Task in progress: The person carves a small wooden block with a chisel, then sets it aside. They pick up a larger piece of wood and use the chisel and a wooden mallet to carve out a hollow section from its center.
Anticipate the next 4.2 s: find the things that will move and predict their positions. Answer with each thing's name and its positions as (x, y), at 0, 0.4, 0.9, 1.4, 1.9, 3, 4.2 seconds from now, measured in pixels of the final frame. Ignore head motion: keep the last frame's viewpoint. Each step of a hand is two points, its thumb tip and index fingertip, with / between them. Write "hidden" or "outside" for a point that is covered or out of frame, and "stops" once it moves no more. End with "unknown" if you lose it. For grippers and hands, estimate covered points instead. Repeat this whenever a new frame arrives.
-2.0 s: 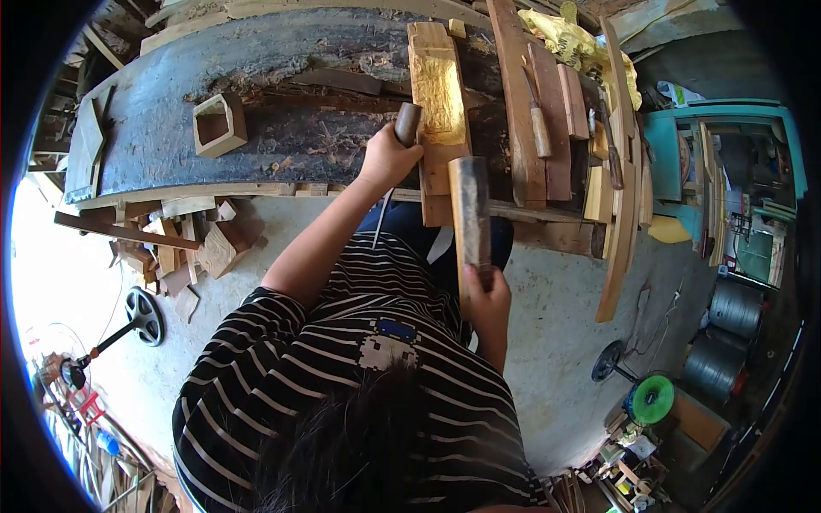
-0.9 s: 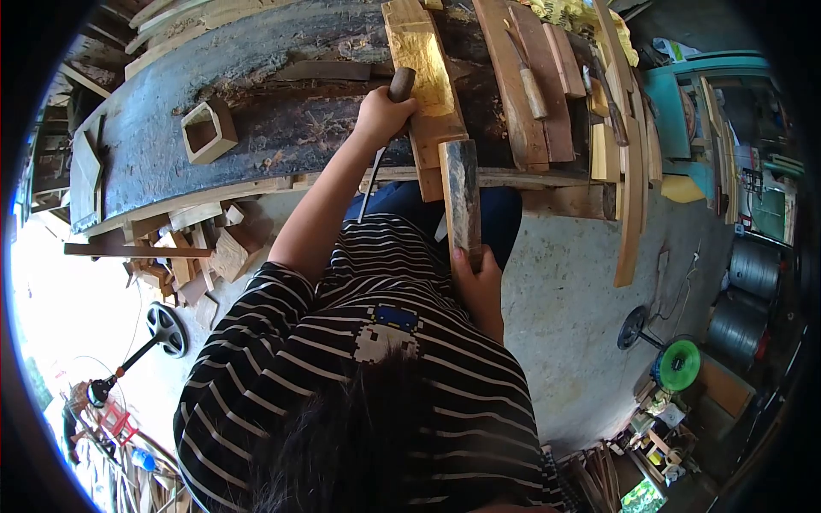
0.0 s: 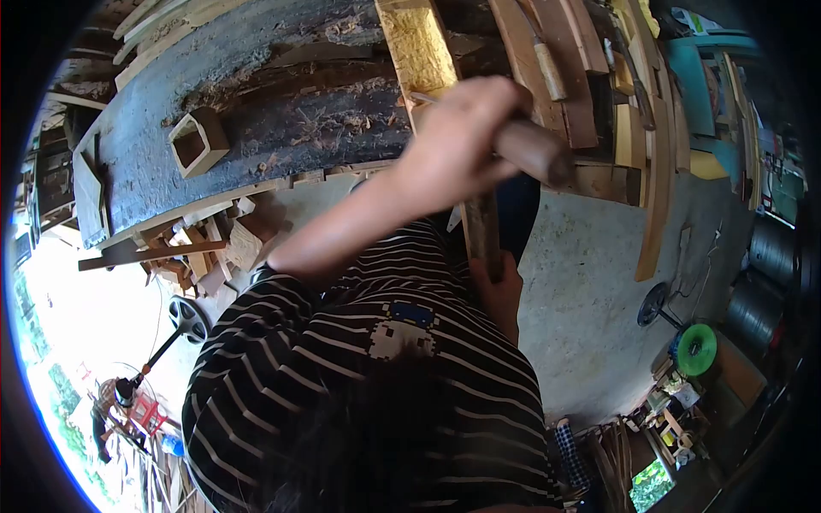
chisel with dark wooden handle: (485, 128) (516, 148) (536, 136) (542, 141) (536, 154) (556, 145) (563, 137)
wooden club mallet: (481, 231) (486, 241) (515, 231) (649, 395) (622, 245) (669, 326) (683, 313)
left hand: (516, 160)/(526, 117) (556, 183)/(574, 156) (579, 179)/(595, 153) (586, 189)/(592, 167) (566, 197)/(569, 179) (599, 192)/(615, 163) (618, 172)/(618, 147)
right hand: (470, 262)/(486, 256) (473, 265)/(487, 260) (493, 275)/(495, 266) (560, 374)/(602, 335) (537, 314)/(579, 296) (582, 336)/(612, 317) (604, 326)/(624, 309)

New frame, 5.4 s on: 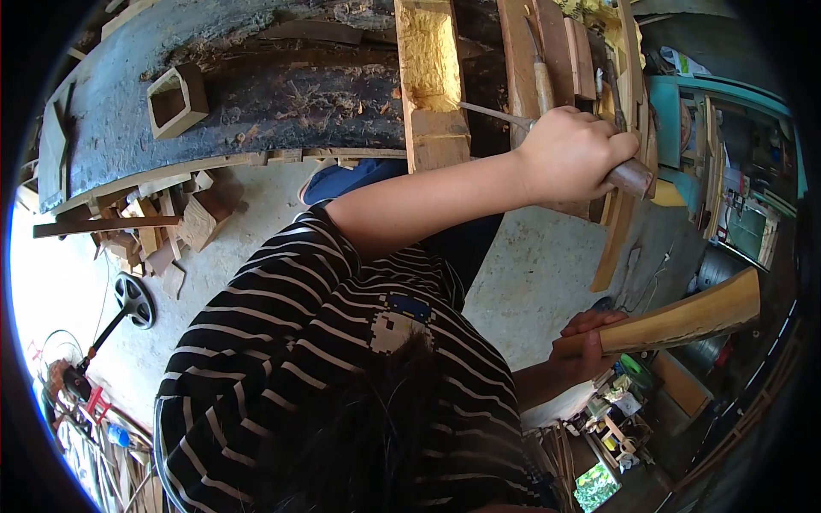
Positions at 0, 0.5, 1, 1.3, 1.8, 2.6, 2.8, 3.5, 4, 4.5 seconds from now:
chisel with dark wooden handle: (559, 141) (563, 141) (563, 137) (558, 143) (555, 141) (545, 143) (549, 135) (533, 121) (501, 100) (455, 97)
wooden club mallet: (661, 324) (662, 322) (617, 254) (678, 394) (674, 363) (687, 301) (665, 299) (661, 215) (594, 183) (580, 242)
left hand: (611, 174)/(616, 151) (617, 172)/(620, 149) (611, 172)/(615, 151) (605, 179)/(611, 162) (607, 175)/(611, 156) (592, 175)/(598, 162) (597, 166)/(603, 148) (580, 148)/(587, 130) (552, 123)/(557, 97) outside
right hand: (591, 333)/(611, 314) (587, 330)/(609, 313) (551, 313)/(563, 300) (618, 374)/(633, 340) (603, 334)/(616, 311) (608, 322)/(617, 311) (609, 318)/(618, 297) (624, 268)/(612, 254) (562, 250)/(562, 235) (546, 289)/(539, 290)

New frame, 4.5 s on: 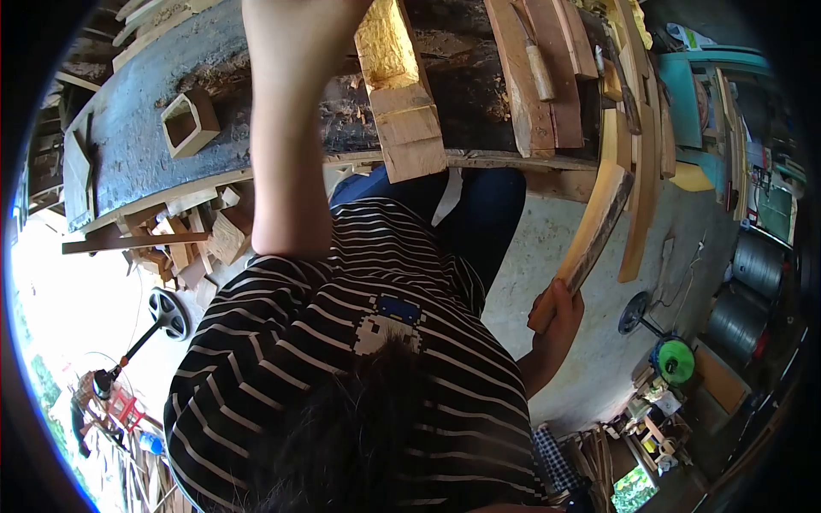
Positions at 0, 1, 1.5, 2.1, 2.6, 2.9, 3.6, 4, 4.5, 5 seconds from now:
chisel with dark wooden handle: (441, 89) (383, 101) (392, 83) (380, 86) (426, 57) (443, 57) (471, 145) (474, 145) (443, 139) (386, 78)
wooden club mallet: (594, 224) (546, 229) (542, 233) (533, 223) (524, 210) (525, 210) (512, 201) (511, 206) (560, 218) (541, 214)
long wood block with carved hollow: (394, 67) (432, 87) (443, 56) (445, 65) (445, 65) (445, 65) (445, 65) (445, 65) (445, 65) (429, 69)
left hand: outside (414, 92)/(400, 67) (428, 57)/(408, 38) (407, 47)/(399, 40) (466, 59)/(456, 36) (486, 80)/(480, 58) (490, 182)/(505, 159) (489, 179)/(500, 161) (442, 194)/(460, 192) (429, 70)/(409, 54)
right hand: (560, 278)/(555, 281) (523, 270)/(524, 264) (517, 274)/(519, 268) (511, 263)/(513, 260) (504, 248)/(509, 246) (506, 246)/(511, 244) (493, 244)/(500, 240) (487, 249)/(495, 243) (509, 259)/(520, 251) (502, 257)/(509, 248)

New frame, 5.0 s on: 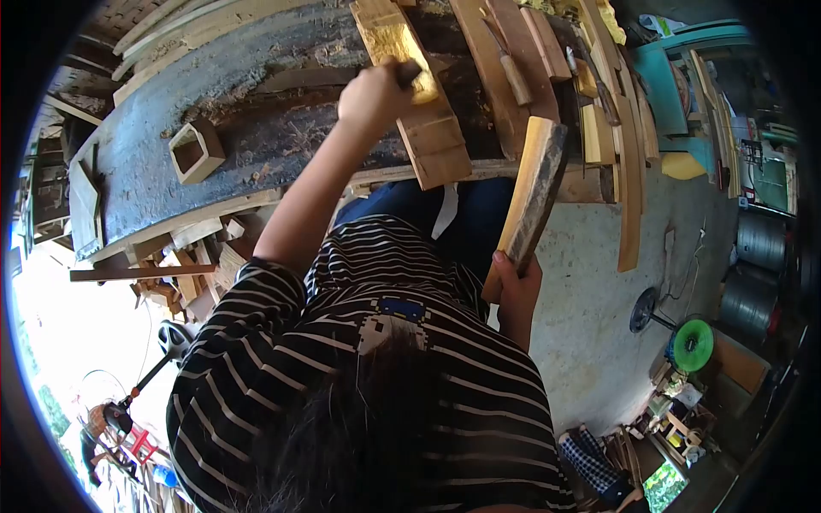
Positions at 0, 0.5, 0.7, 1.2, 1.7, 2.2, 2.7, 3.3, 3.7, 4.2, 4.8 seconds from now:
chisel with dark wooden handle: (375, 100) (372, 83) (373, 71) (360, 76) (361, 101) (398, 28) (428, 41) (465, 52) (464, 51) (463, 47) (492, 120)
wooden club mallet: (530, 208) (515, 204) (516, 210) (502, 225) (502, 218) (505, 217) (512, 224) (508, 225) (512, 226) (507, 226) (578, 241)
left hand: (412, 89)/(394, 76) (409, 81)/(393, 67) (407, 75)/(390, 71) (401, 68)/(385, 57) (398, 70)/(385, 72) (423, 17)/(419, 7) (461, 50)/(452, 43) (490, 72)/(484, 61) (489, 72)/(479, 60) (488, 68)/(484, 58) (523, 152)/(521, 124)
right hand: (497, 252)/(504, 245) (488, 246)/(493, 242) (486, 249)/(493, 244) (473, 263)/(480, 258) (473, 258)/(484, 252) (476, 258)/(485, 251) (482, 263)/(490, 257) (480, 264)/(490, 255) (482, 264)/(491, 257) (478, 264)/(489, 256) (513, 295)/(535, 268)

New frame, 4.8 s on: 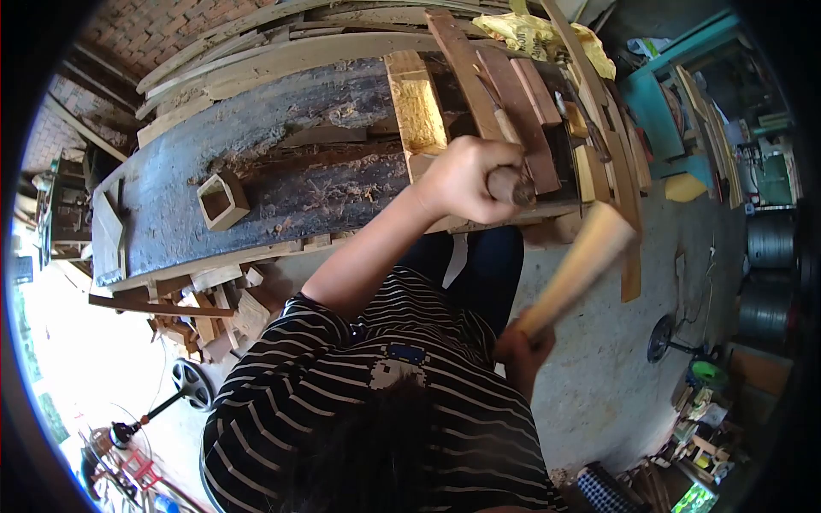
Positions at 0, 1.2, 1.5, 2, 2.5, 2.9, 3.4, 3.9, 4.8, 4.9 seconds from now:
chisel with dark wooden handle: (481, 176) (476, 184) (466, 181) (467, 183) (474, 180) (471, 180) (477, 176) (458, 170) stops
wooden club mallet: (571, 276) (643, 258) (620, 248) (611, 247) (616, 244) (606, 240) (668, 311) (660, 270) (636, 182) (691, 261)
left hand: (509, 202)/(506, 177) (517, 206)/(513, 183) (513, 213)/(504, 197) (520, 217)/(513, 196) (524, 205)/(515, 185) (522, 208)/(514, 186) (521, 203)/(512, 180) (507, 200)/(497, 173) (501, 212)/(493, 185) (501, 213)/(496, 186)
right hand: (513, 331)/(534, 306) (557, 326)/(597, 267) (544, 314)/(587, 266) (538, 317)/(579, 270) (544, 317)/(582, 265) (541, 313)/(577, 264) (559, 354)/(597, 277) (565, 330)/(588, 273) (553, 307)/(592, 240) (539, 290)/(577, 224)

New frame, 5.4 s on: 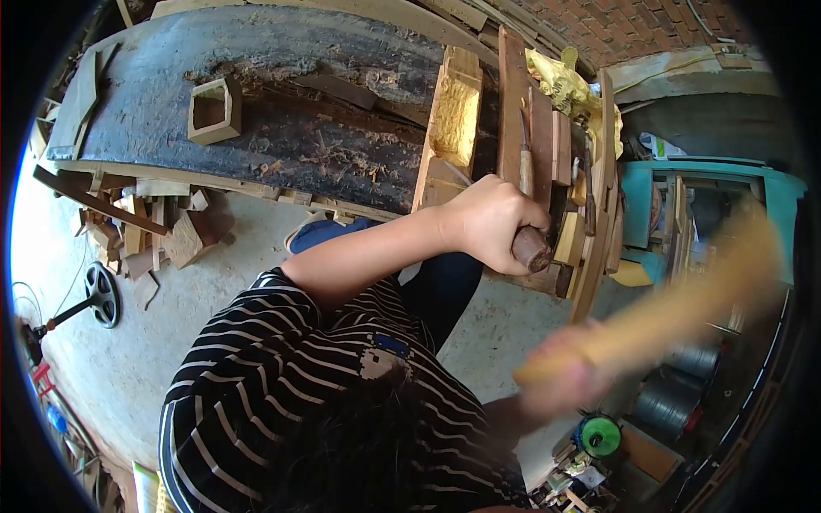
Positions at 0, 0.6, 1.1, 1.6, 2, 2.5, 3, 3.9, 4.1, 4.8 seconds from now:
chisel with dark wooden handle: (496, 210) (494, 218) (474, 208) (497, 229) (494, 225) (494, 223) (488, 215) (491, 228) stops
wooden club mallet: (654, 321) (569, 250) (534, 243) (596, 298) (586, 290) (636, 357) (625, 355) (626, 299) (625, 298) (633, 318)
left hand: (525, 262)/(529, 236) (519, 270)/(530, 242) (503, 257)/(506, 235) (521, 277)/(522, 258) (522, 276)/(524, 255) (518, 273)/(522, 253) (515, 266)/(514, 243) (519, 270)/(527, 251) (517, 272)/(526, 250) (515, 277)/(523, 256)
right hand: (556, 351)/(594, 307) (525, 306)/(557, 285) (505, 288)/(526, 278) (554, 344)/(571, 321) (547, 337)/(558, 315) (572, 388)/(592, 346) (526, 388)/(558, 348) (562, 356)/(585, 325) (562, 355)/(583, 325) (558, 373)/(573, 332)

